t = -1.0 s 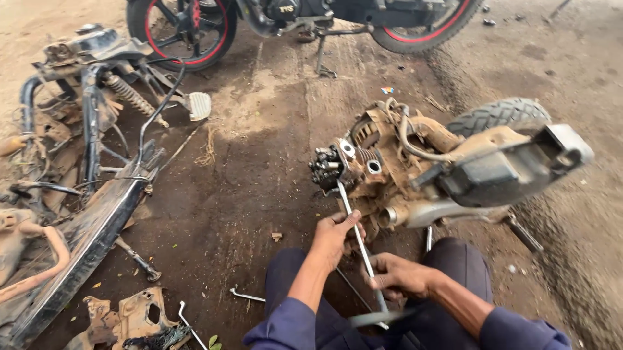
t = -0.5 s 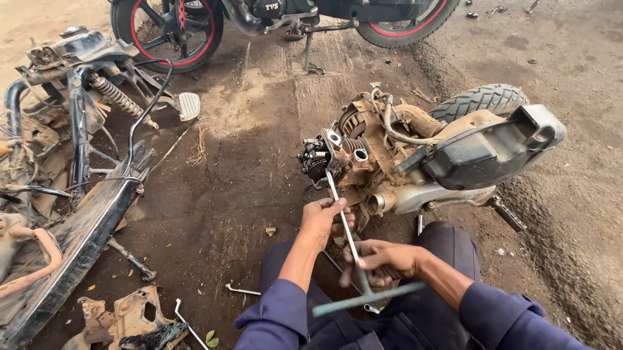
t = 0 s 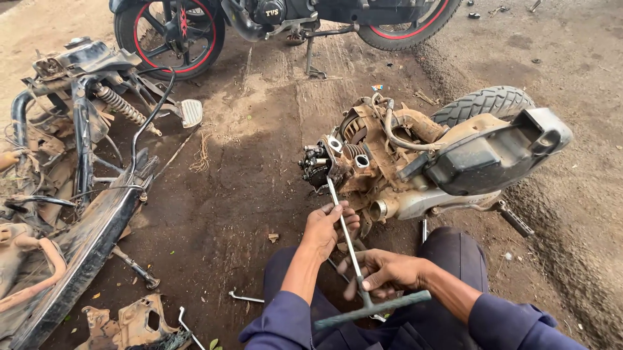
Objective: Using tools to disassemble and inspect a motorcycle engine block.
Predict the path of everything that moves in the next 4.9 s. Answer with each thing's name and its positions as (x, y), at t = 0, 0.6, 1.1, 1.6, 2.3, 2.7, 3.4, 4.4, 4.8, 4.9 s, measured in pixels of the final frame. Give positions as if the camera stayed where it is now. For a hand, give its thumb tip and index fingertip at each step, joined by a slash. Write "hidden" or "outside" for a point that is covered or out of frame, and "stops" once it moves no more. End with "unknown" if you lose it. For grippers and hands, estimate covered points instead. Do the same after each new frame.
T-handle socket wrench: (350, 250) (350, 249) (351, 245) (355, 247) (357, 253) (385, 255) (398, 260) hidden hidden hidden
left hand: (340, 204)/(348, 204) (342, 204)/(340, 208) (338, 191)/(322, 178) (335, 182)/(334, 179) (325, 178)/(330, 181) (325, 179)/(330, 181) (332, 184)/(329, 181) stops
right hand: (361, 286)/(345, 273) (355, 278)/(359, 278) (363, 281)/(353, 267) (367, 280)/(357, 265) (365, 284)/(359, 276) (397, 298)/(387, 286) (405, 305)/(397, 284) unknown

